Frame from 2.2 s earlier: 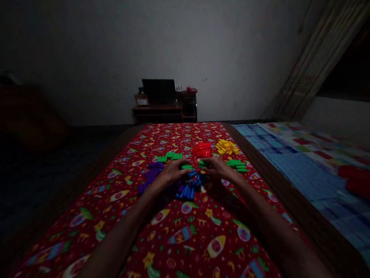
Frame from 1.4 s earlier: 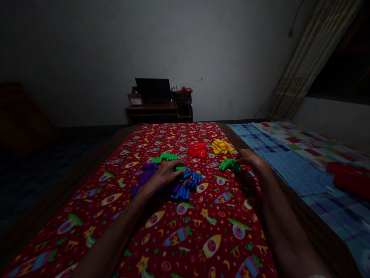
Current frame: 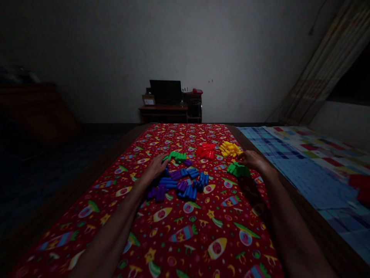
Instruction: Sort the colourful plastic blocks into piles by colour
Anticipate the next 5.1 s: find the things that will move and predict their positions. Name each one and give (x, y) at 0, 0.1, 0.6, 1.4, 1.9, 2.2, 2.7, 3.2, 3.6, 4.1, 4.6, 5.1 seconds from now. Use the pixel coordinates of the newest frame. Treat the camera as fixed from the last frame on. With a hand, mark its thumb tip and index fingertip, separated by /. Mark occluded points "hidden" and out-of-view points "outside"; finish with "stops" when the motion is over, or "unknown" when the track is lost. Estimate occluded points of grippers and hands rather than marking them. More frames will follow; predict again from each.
green plastic block: (166, 158) (167, 158) (164, 157) (234, 151) (237, 162) (237, 162) (237, 162) hidden hidden hidden hidden hidden
green plastic block: (174, 154) (174, 154) (174, 154) (174, 154) (178, 156) (176, 155) (172, 155) (217, 153) (242, 157) (236, 161) hidden hidden
green plastic block: (182, 157) (182, 157) (182, 157) (182, 157) (182, 157) (182, 157) (182, 157) (182, 157) (182, 156) (189, 153) (204, 159) (208, 161)
left hand: (168, 160)/(170, 156) (169, 160)/(171, 156) (167, 160)/(166, 153) (192, 164)/(193, 164) (178, 157)/(180, 156) (173, 159)/(177, 152) (173, 153)/(174, 155) (184, 155)/(187, 150) (181, 162)/(181, 156) (186, 158)/(186, 151) (201, 165)/(201, 158) (205, 166)/(208, 156)
right hand: (239, 162)/(237, 160) (236, 156)/(234, 155) (217, 160)/(217, 164) (237, 153)/(236, 153) (238, 150)/(238, 154) (208, 167)/(209, 172) (207, 169)/(208, 173) (221, 157)/(221, 158) (244, 158)/(244, 156) (238, 164)/(237, 163) (215, 156)/(217, 163) (210, 160)/(210, 163)

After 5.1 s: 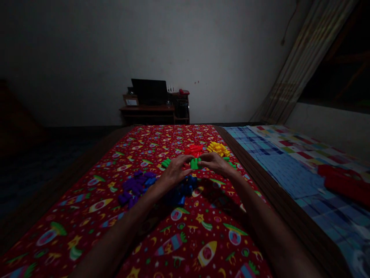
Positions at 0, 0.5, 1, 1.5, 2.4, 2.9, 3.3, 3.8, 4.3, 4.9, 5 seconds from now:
green plastic block: (195, 164) (224, 161) (224, 161) hidden hidden hidden hidden hidden hidden hidden hidden
green plastic block: (166, 164) (168, 163) (166, 159) (195, 163) (225, 163) (225, 163) (225, 163) (225, 163) (225, 163) hidden hidden
purple plastic block: (175, 167) (175, 167) (175, 167) (175, 167) (175, 167) (175, 167) (175, 167) (175, 168) (190, 170) (198, 171) (198, 171)
left hand: (193, 169)/(195, 159) (168, 168)/(169, 159) (167, 163)/(166, 160) (195, 165)/(191, 166) (187, 161)/(188, 163) (188, 197)/(189, 196) (165, 202)/(171, 193) (154, 193)/(162, 185) (124, 182)/(133, 176) (130, 185)/(135, 177) (130, 185)/(136, 177)
right hand: (198, 162)/(198, 165) (227, 156)/(228, 160) (228, 151)/(228, 155) (198, 163)/(195, 163) (222, 157)/(224, 160) (200, 176)/(201, 179) (180, 190)/(176, 177) (179, 169)/(176, 167) (191, 172)/(190, 173) (156, 181)/(152, 177) (158, 178)/(154, 174)

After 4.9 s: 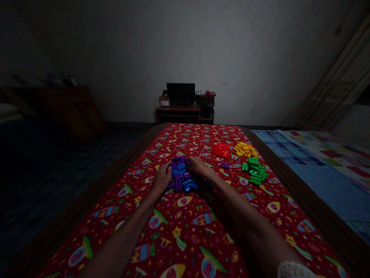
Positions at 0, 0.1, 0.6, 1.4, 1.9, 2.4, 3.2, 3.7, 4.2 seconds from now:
purple plastic block: (188, 163) (191, 162) (218, 165) hidden hidden hidden hidden hidden hidden
purple plastic block: hidden hidden (182, 160) (196, 158) (220, 167) (225, 168) hidden hidden hidden
purple plastic block: hidden hidden hidden hidden (172, 166) (168, 164) (219, 161) (219, 164) hidden
purple plastic block: hidden hidden hidden (178, 159) (178, 159) (178, 159) (180, 159) (178, 158) (203, 164)
left hand: (169, 167)/(172, 163) (170, 168)/(173, 163) (170, 168)/(173, 164) (169, 169)/(174, 163) (171, 169)/(173, 163) (168, 166)/(166, 160) (177, 162)/(180, 157) (182, 159)/(182, 159) (202, 168)/(205, 161)
right hand: (188, 168)/(185, 165) (190, 166)/(186, 163) (219, 162)/(215, 158) (196, 164)/(193, 157) (218, 169)/(216, 169) (222, 158)/(217, 157) (221, 164)/(221, 165) (222, 161)/(220, 159) (208, 167)/(205, 163)

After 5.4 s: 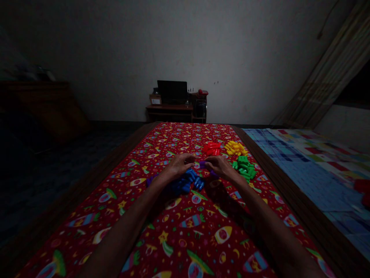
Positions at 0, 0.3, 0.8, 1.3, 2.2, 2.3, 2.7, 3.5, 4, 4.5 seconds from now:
purple plastic block: (203, 164) (213, 165) (209, 167) hidden hidden hidden hidden hidden hidden hidden
purple plastic block: hidden (178, 176) (182, 175) (179, 164) (212, 153) (218, 155) (218, 161) hidden hidden hidden
purple plastic block: hidden hidden hidden hidden hidden hidden hidden (179, 163) (195, 161) (210, 167)
left hand: (192, 165)/(196, 161) (174, 172)/(173, 172) (179, 177)/(177, 178) (181, 166)/(182, 166) (185, 170)/(184, 169) (181, 178)/(180, 174) (179, 174)/(179, 176) (183, 165)/(186, 162) (197, 162)/(198, 157) (157, 173)/(157, 167)
right hand: (205, 165)/(203, 166) (219, 167)/(218, 167) (208, 163)/(206, 165) (201, 175)/(194, 169) (214, 158)/(212, 151) (222, 158)/(219, 152) (220, 156)/(220, 163) (195, 170)/(194, 174) (197, 163)/(193, 165) (210, 166)/(212, 167)

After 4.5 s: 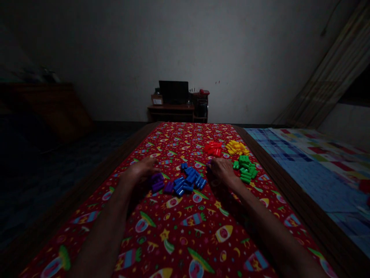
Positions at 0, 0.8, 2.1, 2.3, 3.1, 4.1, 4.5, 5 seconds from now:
purple plastic block: (157, 178) (191, 162) hidden hidden hidden hidden hidden hidden
purple plastic block: (158, 186) hidden (180, 166) (190, 167) (219, 160) hidden hidden hidden
purple plastic block: (169, 188) (169, 188) hidden hidden (169, 183) (199, 164) (210, 163) hidden
purple plastic block: hidden hidden hidden hidden hidden hidden (180, 166) (189, 170)
left hand: (158, 171)/(158, 166) (192, 165)/(189, 168) (183, 167)/(182, 161) (186, 170)/(187, 163) (163, 189)/(170, 180) (187, 177)/(188, 164) (184, 170)/(184, 162) (189, 169)/(189, 166)
right hand: (211, 165)/(213, 166) (195, 168)/(191, 161) (191, 171)/(187, 166) (195, 168)/(192, 171) (218, 156)/(219, 157) (197, 169)/(196, 168) (215, 165)/(213, 162) (193, 175)/(190, 174)

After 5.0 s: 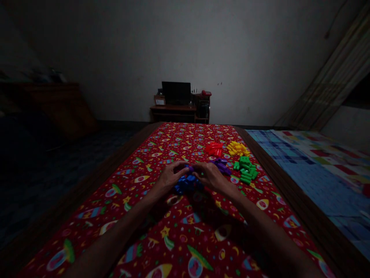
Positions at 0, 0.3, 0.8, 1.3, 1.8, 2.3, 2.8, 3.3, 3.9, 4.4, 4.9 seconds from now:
purple plastic block: (190, 169) (214, 159) hidden hidden hidden hidden hidden hidden hidden hidden hidden
blue plastic block: hidden hidden hidden (185, 181) (198, 189) (193, 186) (235, 188) (238, 190) (238, 190) (238, 190) hidden
blue plastic block: hidden hidden hidden hidden hidden hidden (182, 180) (183, 183) (223, 186) hidden hidden
blue plastic block: hidden hidden hidden hidden hidden hidden hidden hidden (187, 196) (206, 200) (230, 190)
blue plastic block: hidden hidden hidden hidden hidden hidden hidden hidden (173, 211) (196, 201) (196, 197)
left hand: (190, 169)/(190, 165) (181, 165)/(185, 163) (199, 192)/(204, 185) (179, 159)/(183, 156) (184, 177)/(186, 179) (175, 176)/(180, 173) (173, 176)/(178, 175) (178, 183)/(181, 181) (178, 185)/(182, 185) (201, 209)/(202, 198) (198, 204)/(197, 195)
right hand: (194, 174)/(191, 173) (217, 162)/(218, 164) (204, 170)/(204, 173) (190, 190)/(183, 178) (202, 195)/(200, 184) (195, 192)/(191, 183) (240, 195)/(236, 194) (180, 201)/(178, 186) (227, 191)/(228, 185) (210, 206)/(211, 201) (228, 190)/(227, 184)

